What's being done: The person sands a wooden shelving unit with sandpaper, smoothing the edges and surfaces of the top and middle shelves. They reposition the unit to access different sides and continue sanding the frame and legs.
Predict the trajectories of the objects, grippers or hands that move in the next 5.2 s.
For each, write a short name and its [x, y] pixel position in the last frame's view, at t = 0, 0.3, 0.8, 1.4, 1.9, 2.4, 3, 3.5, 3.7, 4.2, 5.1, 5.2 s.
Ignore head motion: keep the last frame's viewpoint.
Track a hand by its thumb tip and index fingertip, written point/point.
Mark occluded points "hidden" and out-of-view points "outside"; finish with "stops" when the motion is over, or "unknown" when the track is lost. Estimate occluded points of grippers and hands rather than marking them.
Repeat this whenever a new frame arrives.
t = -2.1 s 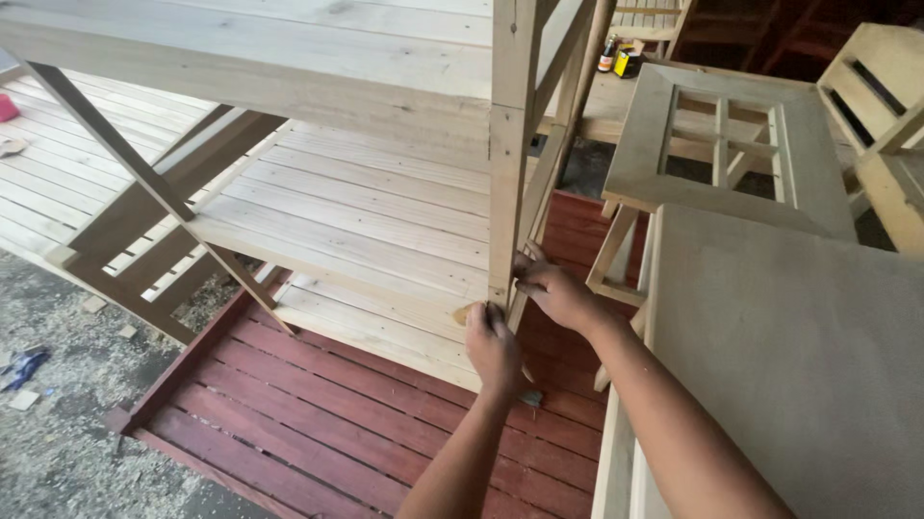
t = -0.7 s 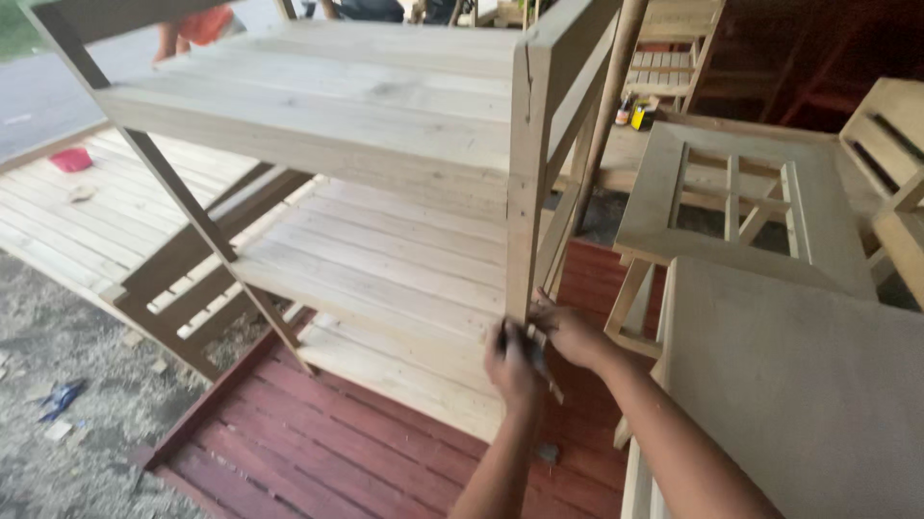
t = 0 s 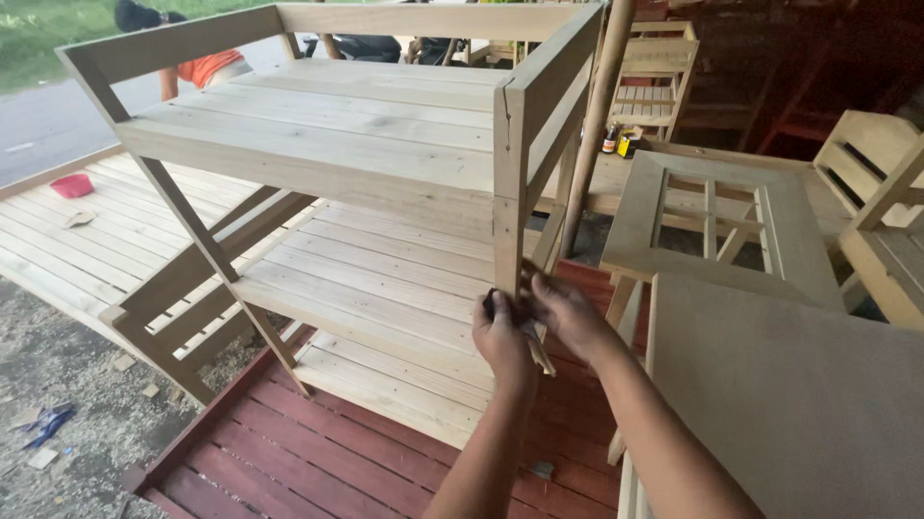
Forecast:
sheet of sandpaper: [528, 336] [529, 329] [538, 275] [500, 298] [511, 313] [515, 327] [522, 356] [520, 365] [503, 391] [496, 379] [495, 234] [500, 199]
left hand: [494, 313]/[507, 319] [493, 285]/[505, 295] [503, 247]/[511, 243] [504, 251]/[515, 252] [502, 283]/[509, 276] [499, 300]/[509, 299] [501, 338]/[511, 337] [487, 337]/[497, 338] [479, 358]/[491, 362] [478, 340]/[488, 339] [539, 264]/[555, 235] [535, 224]/[564, 197]
right hand: [535, 279]/[515, 275] [538, 253]/[516, 258] [550, 244]/[523, 261] [543, 243]/[515, 243] [536, 256]/[526, 263] [546, 266]/[517, 267] [534, 313]/[513, 317] [537, 319]/[520, 332] [531, 315]/[533, 347] [534, 316]/[515, 340] [585, 306]/[543, 308] [589, 306]/[546, 307]

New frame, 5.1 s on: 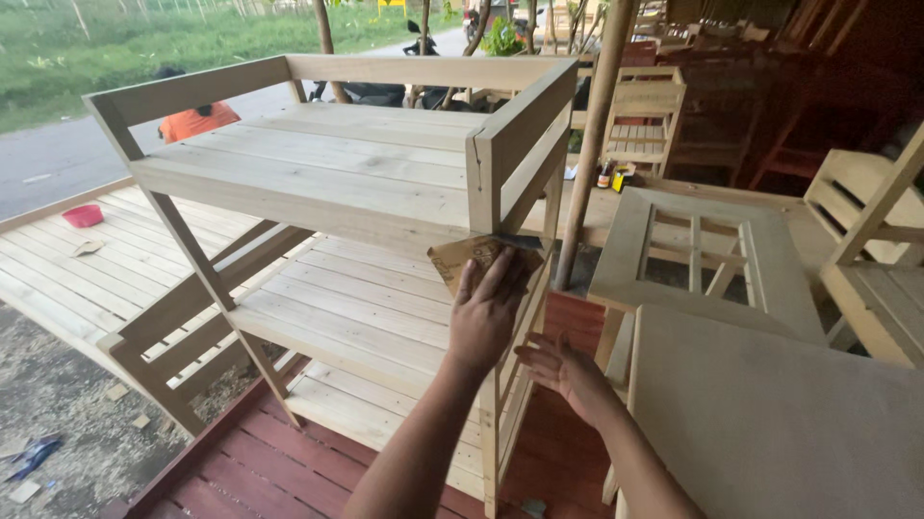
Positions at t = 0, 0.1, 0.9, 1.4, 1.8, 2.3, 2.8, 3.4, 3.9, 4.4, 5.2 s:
sheet of sandpaper: [476, 262] [479, 230] [491, 174] [246, 223] [385, 251] [422, 271] [462, 273] [358, 254] [224, 208] [264, 214] [387, 241]
left hand: [518, 291]/[532, 264] [512, 254]/[539, 229] [505, 232]/[535, 195] [250, 209]/[277, 203] [370, 229]/[402, 227] [438, 254]/[470, 243] [485, 264]/[504, 255] [335, 224]/[366, 205] [189, 195]/[228, 177] [215, 195]/[249, 189] [376, 214]/[417, 215]
right hand: [566, 333]/[528, 335] [569, 332]/[530, 334] [582, 288]/[562, 285] [485, 258]/[535, 242] [509, 253]/[544, 247] [506, 246]/[554, 229] [513, 242]/[575, 229] [360, 219]/[392, 199] [355, 234]/[384, 193] [374, 241]/[374, 193] [342, 206]/[373, 199]

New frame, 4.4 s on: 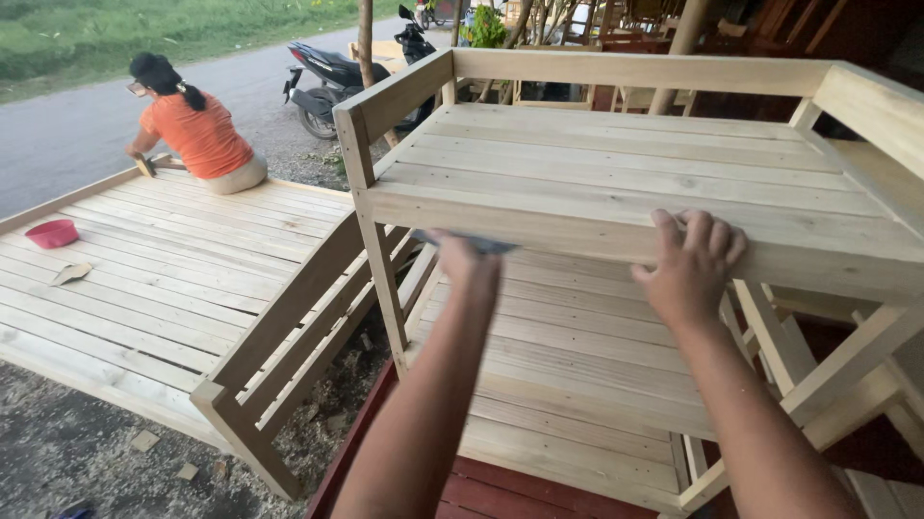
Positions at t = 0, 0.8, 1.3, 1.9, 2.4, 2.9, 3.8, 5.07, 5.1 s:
sheet of sandpaper: [469, 241] [650, 266] [470, 248] [367, 233] [379, 276] [389, 341] [446, 425] [386, 337] [387, 337]
left hand: [420, 223]/[438, 212] [650, 239]/[679, 236] [452, 212]/[468, 201] [387, 261]/[373, 234] [396, 303]/[383, 269] [414, 361]/[399, 344] [435, 424]/[435, 418] [363, 320]/[388, 324] [364, 319]/[388, 324]
right hand: [635, 268]/[657, 216] [746, 243]/[711, 228] [743, 253]/[782, 238] [521, 263]/[543, 214] [541, 267]/[555, 228] [534, 357]/[546, 311] [635, 445]/[651, 406] [688, 434]/[648, 417] [687, 433]/[649, 417]

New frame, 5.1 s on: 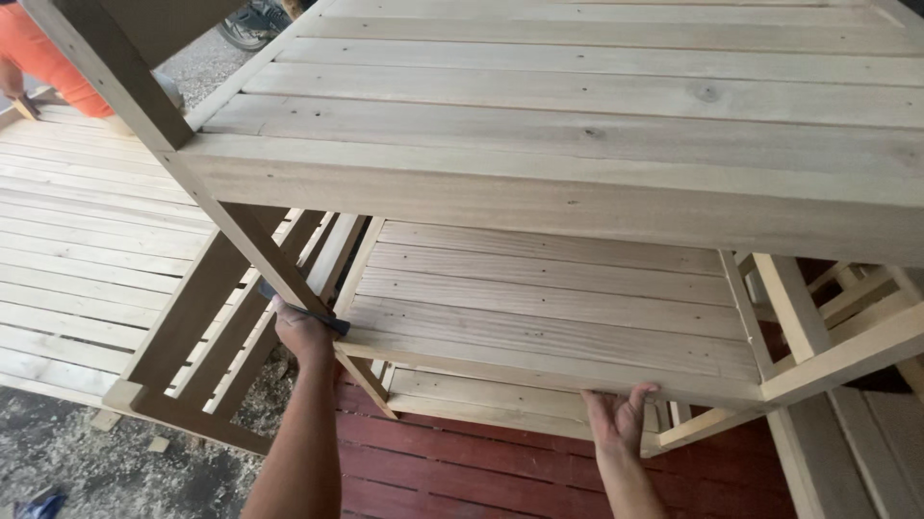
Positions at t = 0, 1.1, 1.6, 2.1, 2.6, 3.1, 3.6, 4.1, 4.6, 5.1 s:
three-tier wooden shelving unit: [546, 296] [546, 296] [546, 296] [546, 296] [537, 182] [537, 205] [541, 209] [547, 223] [565, 218] [568, 209]
sheet of sandpaper: [306, 308] [284, 254] [301, 294] [337, 308] [359, 296] [351, 303] [352, 301] [349, 284] [377, 266] [386, 249]
left hand: [270, 293]/[308, 292] [252, 242]/[282, 238] [269, 269]/[286, 280] [327, 259]/[348, 283] [322, 253]/[349, 271] [316, 262]/[341, 283] [318, 260]/[341, 283] [323, 243]/[344, 271] [358, 216]/[362, 239] [372, 202]/[377, 222]
right hand: [659, 385]/[618, 361] [659, 350]/[638, 332] [640, 269]/[630, 259] [658, 254]/[650, 243] [769, 302]/[740, 337] [759, 313]/[736, 325] [764, 335]/[740, 341] [763, 385]/[737, 392] [769, 367]/[746, 377] [775, 343]/[752, 355]

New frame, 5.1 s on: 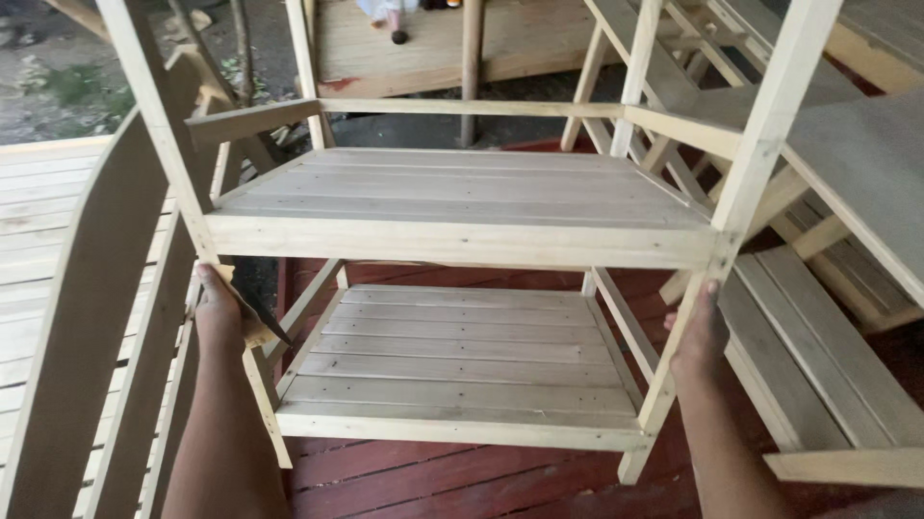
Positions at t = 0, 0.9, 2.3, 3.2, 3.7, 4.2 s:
three-tier wooden shelving unit: [465, 195] [443, 223] [439, 265] [487, 271] [484, 273] [472, 283]
sheet of sandpaper: [248, 306] [256, 396] [223, 471] [256, 395] [261, 372] [278, 359]
left hand: [199, 255]/[223, 271] [174, 358]/[222, 362] [144, 461]/[186, 446] [202, 356]/[234, 366] [218, 338]/[239, 355] [243, 323]/[247, 350]
right hand: [714, 284]/[689, 295] [693, 267]/[670, 276] [701, 278]/[683, 286] [773, 351]/[743, 353] [753, 329]/[726, 356] [708, 295]/[694, 330]

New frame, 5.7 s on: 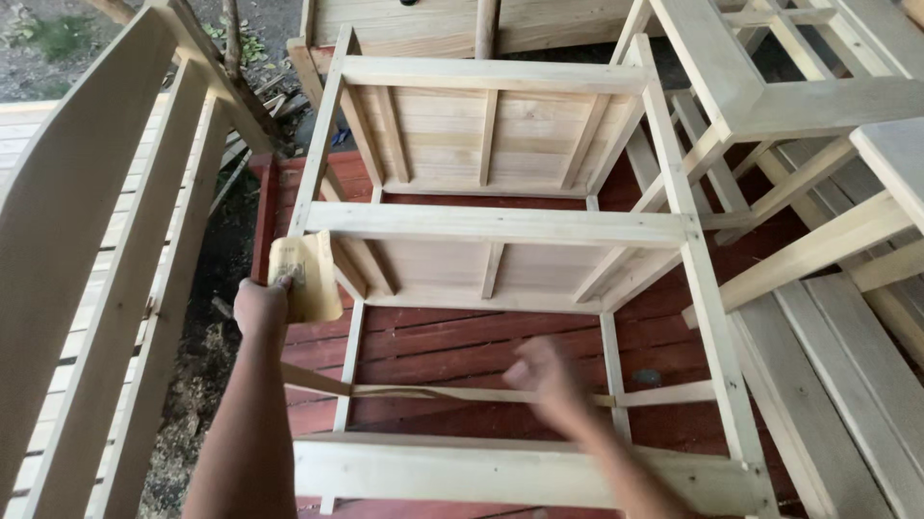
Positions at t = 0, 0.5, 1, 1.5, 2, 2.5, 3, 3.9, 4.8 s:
three-tier wooden shelving unit: [498, 281] [495, 269] [498, 255] [503, 289] [506, 357] [499, 381] stops
sheet of sandpaper: [305, 277] [223, 426] [295, 432] outside outside outside outside outside outside
left hand: [290, 270]/[267, 279] [245, 407]/[242, 412] [307, 434]/[280, 444] [338, 516]/outside outside outside outside outside outside
right hand: [528, 356]/[524, 351] [453, 480]/[474, 409] [496, 413]/[487, 375] [533, 451]/[516, 424] outside/[529, 516] outside outside outside/[647, 514] outside/[647, 502]

